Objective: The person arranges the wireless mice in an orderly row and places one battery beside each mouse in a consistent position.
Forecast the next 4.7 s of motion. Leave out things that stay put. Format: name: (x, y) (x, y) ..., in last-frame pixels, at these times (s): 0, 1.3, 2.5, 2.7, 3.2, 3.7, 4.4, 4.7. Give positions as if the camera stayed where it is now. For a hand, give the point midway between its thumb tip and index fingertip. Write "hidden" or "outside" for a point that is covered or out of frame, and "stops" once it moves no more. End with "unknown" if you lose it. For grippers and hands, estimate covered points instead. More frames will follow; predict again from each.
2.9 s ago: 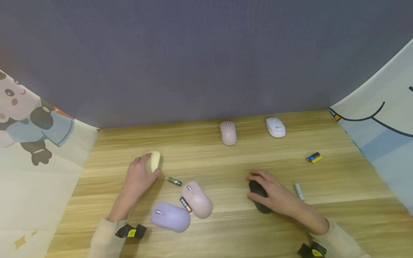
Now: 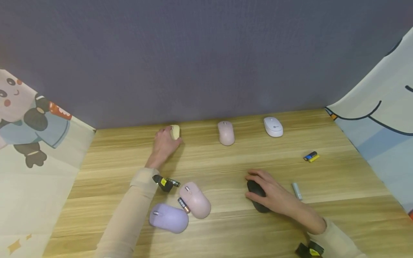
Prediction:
left hand: (176, 133) (176, 134) (176, 134) (175, 135) (174, 138) (173, 145) (171, 155) (170, 163)

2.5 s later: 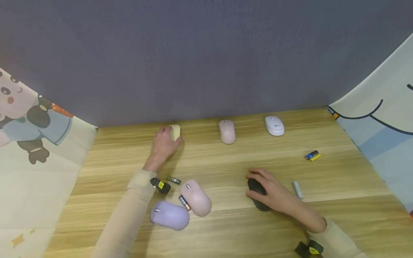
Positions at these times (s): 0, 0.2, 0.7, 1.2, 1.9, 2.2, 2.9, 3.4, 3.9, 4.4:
left hand: (177, 132) (176, 133) (175, 137) (175, 143) (172, 153) (171, 161) (177, 195) (176, 207) (178, 214) (179, 218)

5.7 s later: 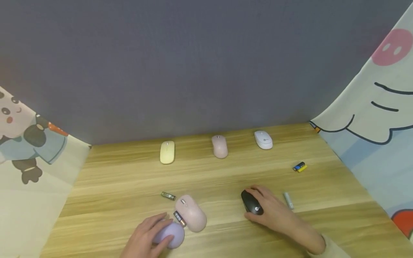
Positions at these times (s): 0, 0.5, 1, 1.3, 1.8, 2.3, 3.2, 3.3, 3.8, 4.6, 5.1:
black wireless mouse: (252, 203) (251, 198) (254, 189) (259, 180) (266, 170) (272, 164) stops
right hand: (247, 203) (247, 198) (250, 188) (255, 180) (263, 169) (269, 163) (272, 160) stops

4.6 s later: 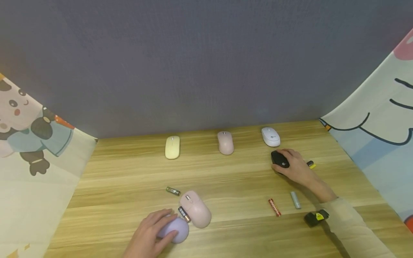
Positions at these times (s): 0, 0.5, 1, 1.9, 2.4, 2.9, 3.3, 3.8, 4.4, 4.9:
right hand: (278, 159) (278, 157) (270, 158) (255, 167) (244, 172) (231, 180) (221, 188) (210, 200) (199, 209) (195, 211)

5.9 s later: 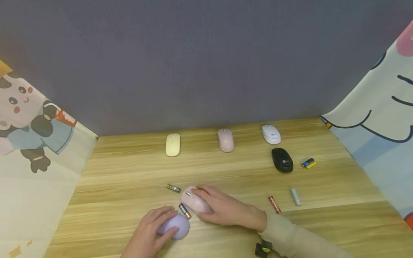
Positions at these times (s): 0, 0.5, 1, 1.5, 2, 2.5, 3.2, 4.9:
pink wireless mouse: (197, 201) (196, 199) (199, 196) (207, 187) (219, 177) (226, 172) (232, 165) (232, 166)
right hand: (196, 204) (194, 202) (198, 198) (206, 189) (219, 178) (226, 173) (233, 165) (233, 162)

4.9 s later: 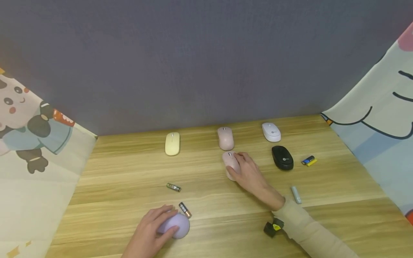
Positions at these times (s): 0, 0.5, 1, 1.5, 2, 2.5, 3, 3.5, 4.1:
right hand: (233, 161) (233, 160) (232, 160) (232, 160) (232, 160) (234, 159) (242, 158) (255, 156) (272, 155)

